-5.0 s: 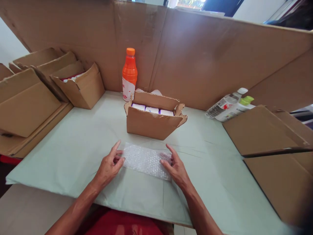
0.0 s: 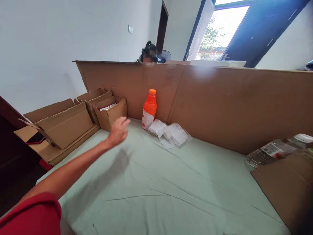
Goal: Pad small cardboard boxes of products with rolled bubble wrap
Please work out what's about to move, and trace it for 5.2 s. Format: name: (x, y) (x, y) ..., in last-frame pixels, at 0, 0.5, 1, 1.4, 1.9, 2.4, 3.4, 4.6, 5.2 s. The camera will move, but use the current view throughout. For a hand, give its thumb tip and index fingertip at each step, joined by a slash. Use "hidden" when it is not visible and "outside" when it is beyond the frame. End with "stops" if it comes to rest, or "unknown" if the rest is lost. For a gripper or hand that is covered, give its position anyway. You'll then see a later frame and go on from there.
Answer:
small cardboard box of white and blue snack bags: (111, 112) (116, 120) (146, 199) (159, 171) (156, 165) (153, 161) (160, 163) (158, 150) (158, 150)
bubble wrap strip: (177, 134) (177, 134) (177, 134) (177, 134) (177, 134) (213, 151) (211, 182) (210, 176) (205, 187)
left hand: (128, 132)/(132, 123) (114, 123)/(122, 116) (100, 198)/(109, 162) (135, 186)/(134, 163) unknown

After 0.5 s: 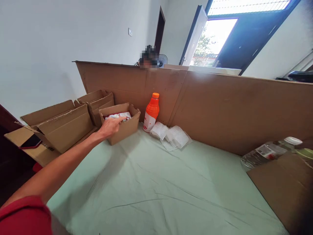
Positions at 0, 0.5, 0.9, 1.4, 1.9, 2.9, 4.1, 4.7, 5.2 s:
small cardboard box of white and blue snack bags: (121, 124) (154, 205) (166, 176) (161, 170) (158, 165) (169, 168) (166, 155) stops
bubble wrap strip: (178, 136) (178, 136) (178, 136) (178, 136) (214, 154) (217, 185) (213, 178) (211, 190) outside
left hand: (118, 126)/(126, 120) (108, 207)/(116, 168) (142, 192)/(139, 167) unknown

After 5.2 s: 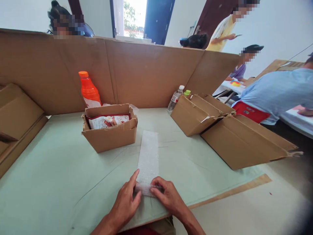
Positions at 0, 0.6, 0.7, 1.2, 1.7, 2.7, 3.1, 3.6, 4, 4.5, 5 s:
small cardboard box of white and blue snack bags: (111, 129) (111, 129) (111, 129) (111, 129) (111, 129) (111, 129) (111, 129) (111, 129) (111, 136) (110, 145) (109, 141)
bubble wrap strip: (148, 162) (148, 158) (147, 156) (145, 163) (140, 171) (138, 168) (133, 186) (139, 177) (155, 125) (100, 146) (102, 144)
left hand: (137, 193)/(138, 171) (139, 180)/(135, 159) (139, 185)/(139, 165) (136, 183)/(135, 164) (131, 189)/(134, 172) (126, 183)/(120, 167) (132, 187)/(125, 167) (99, 140)/(103, 124) (93, 154)/(101, 140) (87, 170)/(89, 157) (79, 177)/(55, 160)
right hand: (152, 188)/(151, 187) (152, 190)/(148, 183) (152, 187)/(147, 183) (152, 195)/(148, 187) (151, 189)/(146, 181) (144, 181)/(140, 175) (144, 189)/(144, 172) (144, 179)/(142, 177) (159, 137)/(160, 130) (113, 143)/(114, 144) (135, 125)/(134, 121)

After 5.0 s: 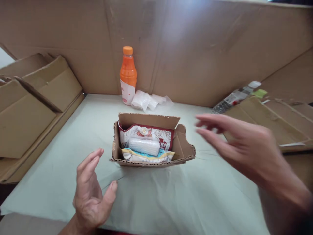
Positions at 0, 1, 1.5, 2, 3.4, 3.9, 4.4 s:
small cardboard box of white and blue snack bags: (149, 142) (192, 177) (281, 209) outside (260, 161) stops
bubble wrap strip: (144, 146) (189, 176) (260, 190) hidden hidden hidden hidden
small cardboard box of red snack packets: (22, 117) (22, 117) (22, 117) (22, 117) (22, 117) (22, 117) (25, 155)
left hand: (115, 178)/(97, 159) (157, 182)/(151, 172) (229, 197)/(208, 162) (274, 218)/(271, 182) outside/(206, 229) (4, 120)/outside (16, 152)/(23, 128)
right hand: (192, 133)/(188, 126) outside/(256, 201) outside outside unknown

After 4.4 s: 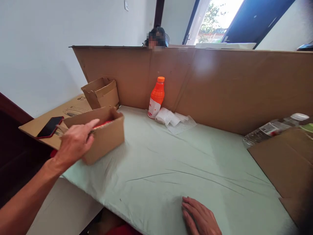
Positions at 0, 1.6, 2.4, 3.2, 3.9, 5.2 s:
small cardboard box of red snack packets: (98, 135) (157, 142) (159, 144) (156, 140) (166, 136) (166, 136)
bubble wrap strip: (165, 117) (165, 117) (166, 117) (213, 179) (191, 190) (185, 196)
left hand: (92, 133)/(98, 120) (143, 151)/(138, 145) (140, 152)/(136, 149) (142, 152)/(137, 145) (144, 165)/(143, 150) (169, 204)/(176, 190)
right hand: (187, 213)/(182, 205) (188, 159)/(181, 153) (166, 122)/(167, 112) (220, 169)/(218, 169) (204, 213)/(196, 205) outside/(191, 229)

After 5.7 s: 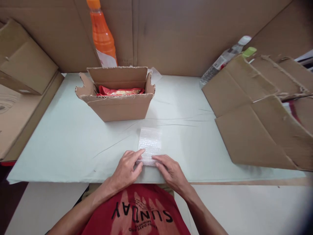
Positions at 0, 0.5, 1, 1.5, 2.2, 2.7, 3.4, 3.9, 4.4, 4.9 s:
small cardboard box of red snack packets: (119, 95) (119, 95) (119, 95) (119, 95) (116, 97) (111, 87) (165, 109) (204, 98) (224, 91) (227, 91)
bubble wrap strip: (149, 148) (149, 150) (149, 147) (146, 157) (127, 80) (147, 99) (166, 118) hidden hidden hidden
left hand: (139, 162)/(146, 150) (142, 162)/(149, 151) (138, 153)/(134, 138) (142, 161)/(141, 139) (102, 119)/(106, 105) (96, 117)/(82, 94) (132, 129)/(128, 115) (180, 104)/(175, 88) (203, 109)/(200, 94) (188, 135)/(196, 128)
right hand: (158, 163)/(151, 158) (155, 163)/(149, 159) (154, 156)/(151, 150) (149, 162)/(148, 155) (135, 82)/(138, 85) unknown

